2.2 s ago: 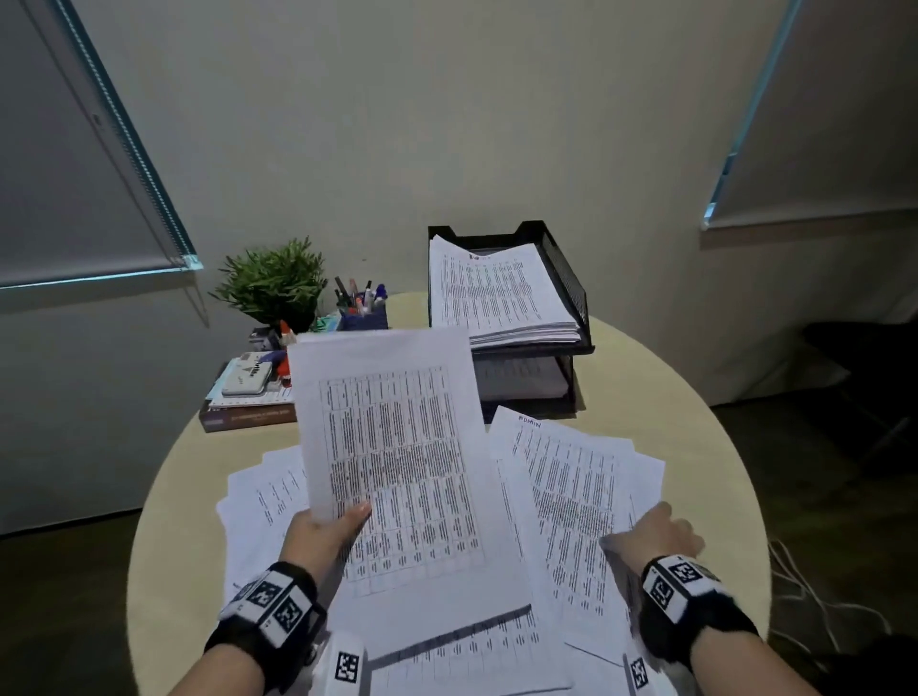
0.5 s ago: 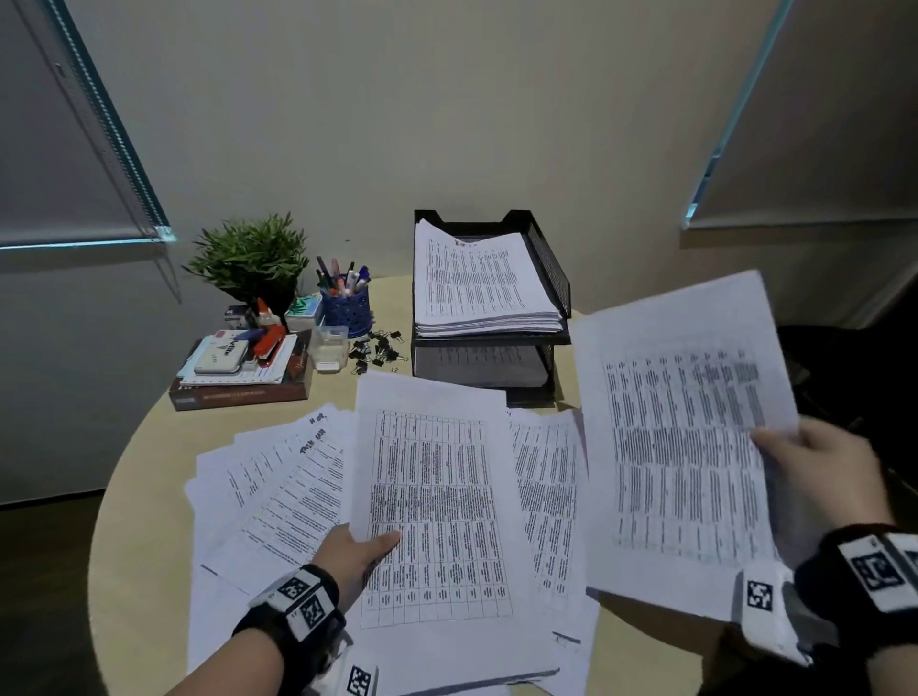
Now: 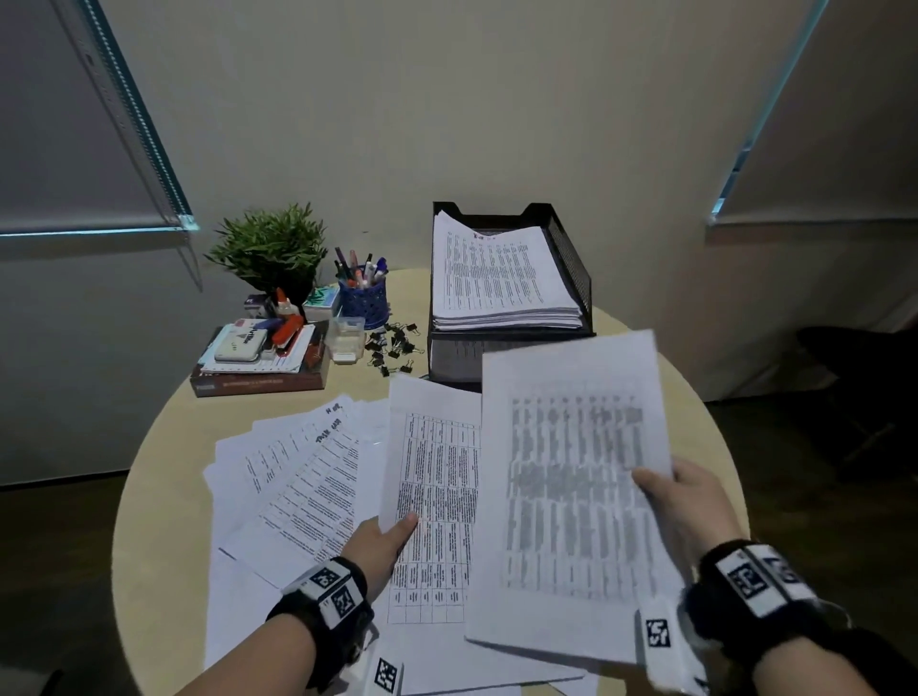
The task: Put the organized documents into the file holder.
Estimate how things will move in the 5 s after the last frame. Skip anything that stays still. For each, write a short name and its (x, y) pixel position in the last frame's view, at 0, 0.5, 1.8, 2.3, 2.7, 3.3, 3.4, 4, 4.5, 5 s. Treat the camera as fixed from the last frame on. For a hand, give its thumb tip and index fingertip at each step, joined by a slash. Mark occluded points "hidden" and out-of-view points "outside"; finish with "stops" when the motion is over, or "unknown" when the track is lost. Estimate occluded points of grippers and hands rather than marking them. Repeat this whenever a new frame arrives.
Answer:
stack of printed table sheets: (442, 524) (465, 525) (454, 525) (455, 525) (455, 535) (417, 528) (420, 534) (469, 496) (449, 405) (455, 408)
single printed sheet: (571, 495) (483, 526) (463, 524) (464, 524) (463, 533) hidden hidden hidden hidden hidden
single printed sheet: hidden (607, 465) (617, 522) (664, 450) (659, 390) (519, 514) (502, 533) (478, 496) hidden hidden
left hand: (417, 507)/(405, 519) (421, 530)/(412, 517) (399, 535)/(386, 523) (393, 537)/(381, 532) (392, 532)/(383, 533) (397, 500)/(362, 520) (401, 506)/(366, 521) (418, 540)/(409, 519) (413, 414)/(391, 390) (427, 456)/(399, 441)
right hand: (640, 469)/(630, 461) (561, 486)/(562, 487) (650, 479)/(663, 497) (737, 377)/(734, 374) (738, 322)/(737, 316) (595, 446)/(591, 456) (577, 464)/(575, 466) (509, 495)/(519, 480) (496, 409)/(503, 377) (490, 437)/(499, 423)

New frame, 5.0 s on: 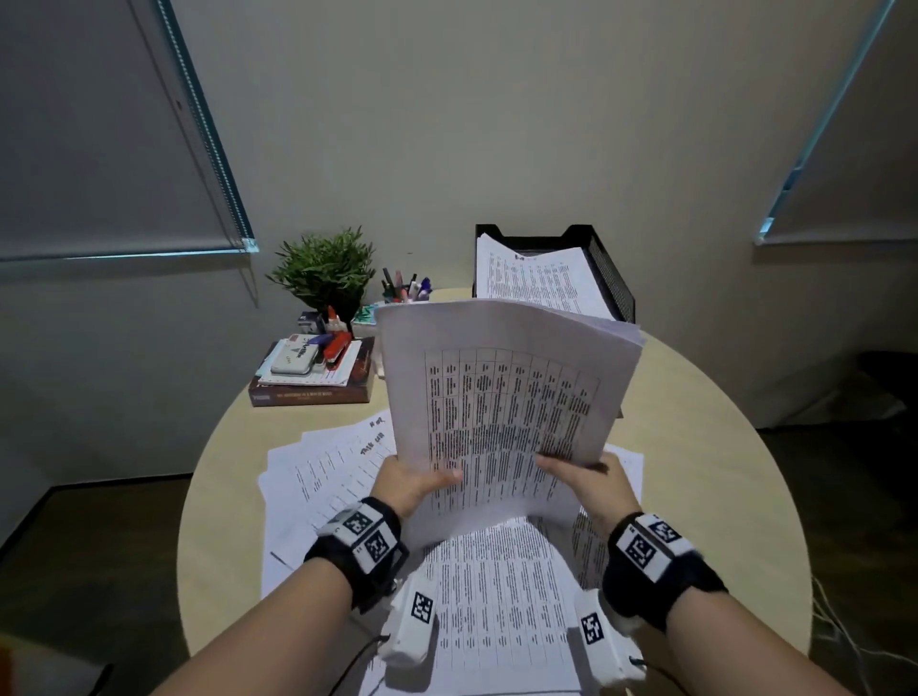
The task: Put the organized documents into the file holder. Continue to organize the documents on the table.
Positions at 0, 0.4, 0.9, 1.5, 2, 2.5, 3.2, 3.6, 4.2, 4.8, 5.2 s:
stack of printed table sheets: (502, 423) (485, 430) (509, 514) (550, 428) (541, 380) stops
paper stack headed I.T.: (495, 603) (495, 603) (495, 603) (495, 603) (495, 603) (495, 603) (497, 594) (532, 614) (546, 611) (581, 608) (556, 596)
printed sheet headed ADMIN: (624, 474) (624, 474) (624, 474) (624, 474) (624, 474) (624, 474) (624, 474) (624, 474) (624, 474) (624, 474) (522, 446)
printed sheet headed Task List: (351, 481) (351, 481) (351, 481) (351, 481) (351, 481) (351, 481) (351, 481) (329, 472) (335, 505) (335, 494) (341, 491)
left hand: (473, 470)/(444, 454) (452, 517)/(447, 517) (477, 590)/(452, 581) (475, 482)/(489, 473) (483, 397)/(486, 389) (479, 405)/(468, 402) (414, 537)/(396, 513) (402, 544)/(386, 504) (340, 528)/(324, 486) (331, 496)/(354, 491) (356, 475)/(338, 463)
right hand: (534, 454)/(542, 441) (546, 502)/(545, 512) (564, 581)/(555, 577) (595, 467)/(586, 462) (600, 397)/(605, 383) (590, 394)/(599, 395) (537, 551)/(561, 530) (566, 603)/(563, 597) (542, 596)/(592, 579) (592, 590)/(613, 587) (587, 578)/(600, 560)

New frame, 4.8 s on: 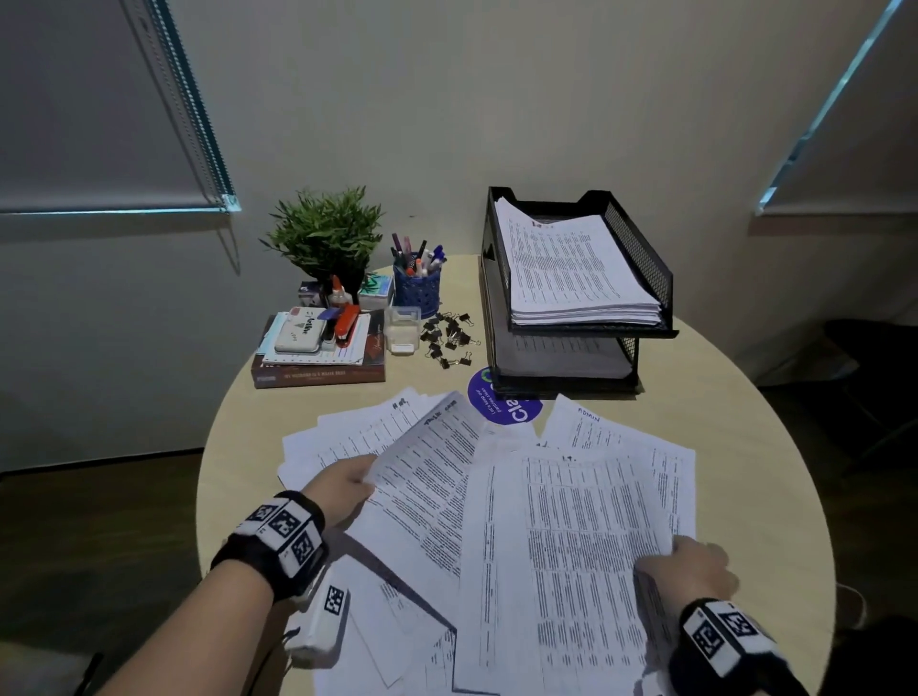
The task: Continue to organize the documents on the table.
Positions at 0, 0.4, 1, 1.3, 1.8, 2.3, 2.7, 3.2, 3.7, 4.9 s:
paper stack headed I.T.: (581, 567) (560, 556) (607, 540) (574, 552) (538, 557) (535, 558) (563, 554) (588, 542) (558, 559) (553, 548)
printed sheet headed ADMIN: (638, 452) (639, 449) (640, 406) (585, 424) (556, 421) (561, 421) (597, 411) (639, 406) (599, 425) (595, 415)
printed sheet headed Task List: (423, 502) (416, 497) (427, 507) (425, 537) (422, 500) (423, 526) hidden hidden hidden hidden
printed sheet headed H.R.: (359, 438) (359, 438) (359, 438) (359, 438) (359, 438) (359, 438) (383, 509) (406, 505) (415, 530) hidden
printed sheet headed Task List: hidden hidden hidden hidden hidden hidden hidden (314, 463) (314, 463) (382, 444)
left hand: (367, 487)/(393, 481) (392, 463)/(368, 450) (372, 520)/(373, 517) (403, 474)/(392, 484) (464, 531)/(431, 518) (413, 498)/(408, 492) (319, 488)/(292, 472) (361, 492)/(366, 482) (408, 495)/(409, 500) (425, 505)/(388, 510)
right hand: (639, 566)/(656, 561) (634, 555)/(642, 536) (656, 536)/(674, 486) (623, 541)/(624, 502) (587, 548)/(584, 528) (558, 545)/(565, 528) (598, 538)/(604, 510) (627, 529)/(633, 505) (592, 548)/(593, 522) (588, 537)/(601, 506)

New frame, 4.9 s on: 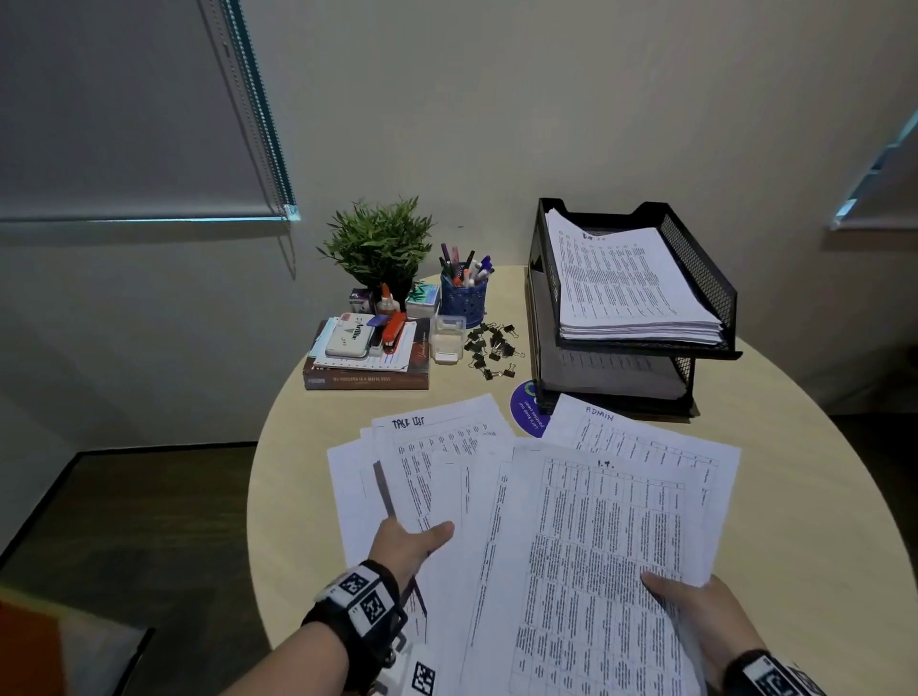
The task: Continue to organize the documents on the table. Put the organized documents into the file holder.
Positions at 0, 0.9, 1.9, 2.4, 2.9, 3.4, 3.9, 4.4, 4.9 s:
paper stack headed I.T.: (595, 574) (601, 564) (601, 459) (598, 462) (598, 470) (588, 463) (614, 404) (675, 229) (656, 255)
printed sheet headed Task List: (438, 459) (559, 405) hidden hidden hidden hidden hidden hidden hidden
left hand: (464, 517)/(426, 519) (531, 559)/(531, 510) (510, 434)/(508, 401) (518, 405)/(511, 380) (531, 447)/(522, 422) (512, 514)/(501, 501) (514, 487)/(519, 470) (575, 315)/(577, 291) (580, 309)/(570, 297)
right hand: (635, 567)/(649, 534) (653, 532)/(658, 508) (629, 455)/(644, 422) (643, 439)/(660, 407) (618, 466)/(632, 445) (591, 522)/(602, 521) (643, 498)/(639, 496) (722, 323)/(712, 297) (698, 322)/(692, 315)

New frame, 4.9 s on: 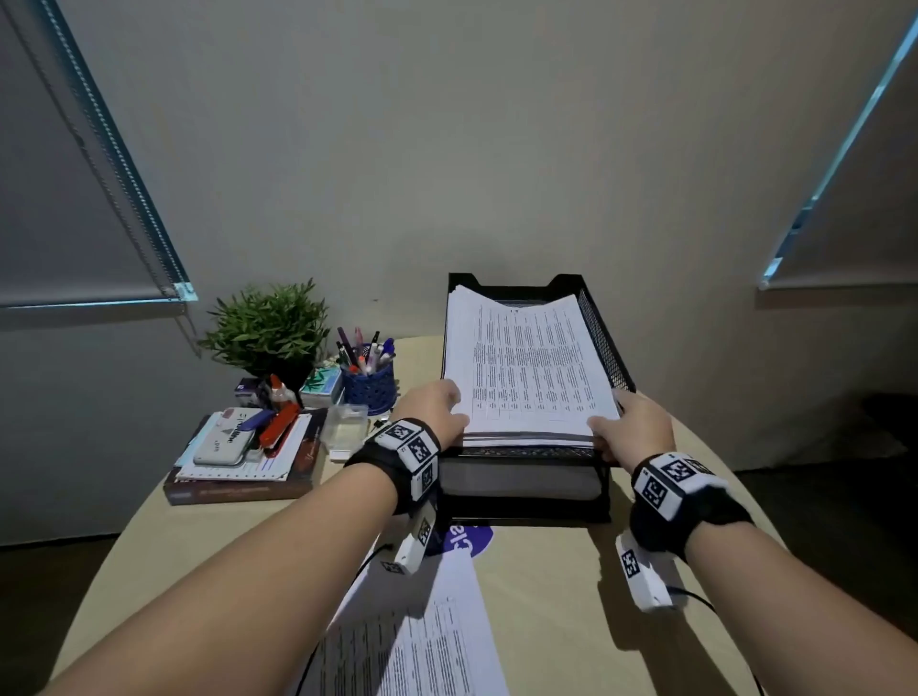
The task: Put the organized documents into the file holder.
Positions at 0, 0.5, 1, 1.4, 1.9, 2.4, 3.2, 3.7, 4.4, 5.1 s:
stack of printed table sheets: (416, 639) (416, 639) outside outside outside outside outside (415, 540) (417, 571) (445, 526)
left hand: (464, 411)/(457, 394) (421, 502)/(405, 463) outside/(243, 646) outside outside/(212, 675) outside outside/(302, 694) (278, 593)/(278, 551) (320, 562)/(312, 536) (349, 614)/(349, 581)
right hand: (597, 421)/(592, 411) (575, 494)/(595, 465) outside/(546, 686) outside outside outside outside (472, 641)/(470, 605) (472, 588)/(483, 564) (470, 617)/(470, 600)

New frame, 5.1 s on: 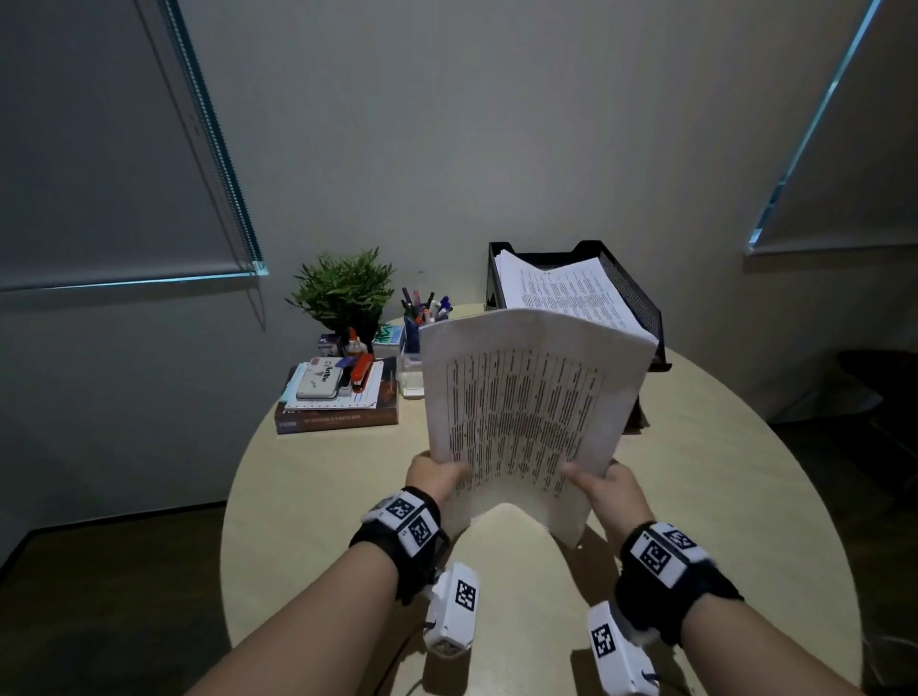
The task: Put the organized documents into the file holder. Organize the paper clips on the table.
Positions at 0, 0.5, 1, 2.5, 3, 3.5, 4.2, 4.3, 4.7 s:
stack of printed table sheets: (525, 419) (542, 503) (575, 496) (568, 402) stops
small black binder clip: hidden hidden hidden (457, 399) (457, 399) (443, 410) (412, 361) stops
small black binder clip: hidden hidden hidden (475, 400) (475, 400) (472, 398) (462, 395) (458, 381) (438, 360)
left hand: (469, 470)/(460, 455) (488, 552)/(465, 537) (492, 587)/(521, 560) (489, 402)/(496, 404) (459, 412)/(456, 397) (438, 412)/(442, 408) (426, 370)/(428, 366) (434, 381)/(437, 382) (428, 404)/(433, 402)
right hand: (563, 460)/(561, 452) (608, 536)/(597, 532) (633, 523)/(630, 520) (595, 406)/(604, 418) (487, 428)/(486, 420) (477, 406)/(475, 395) (460, 400)/(464, 395) (456, 388)/(460, 384) (448, 361)/(441, 360)

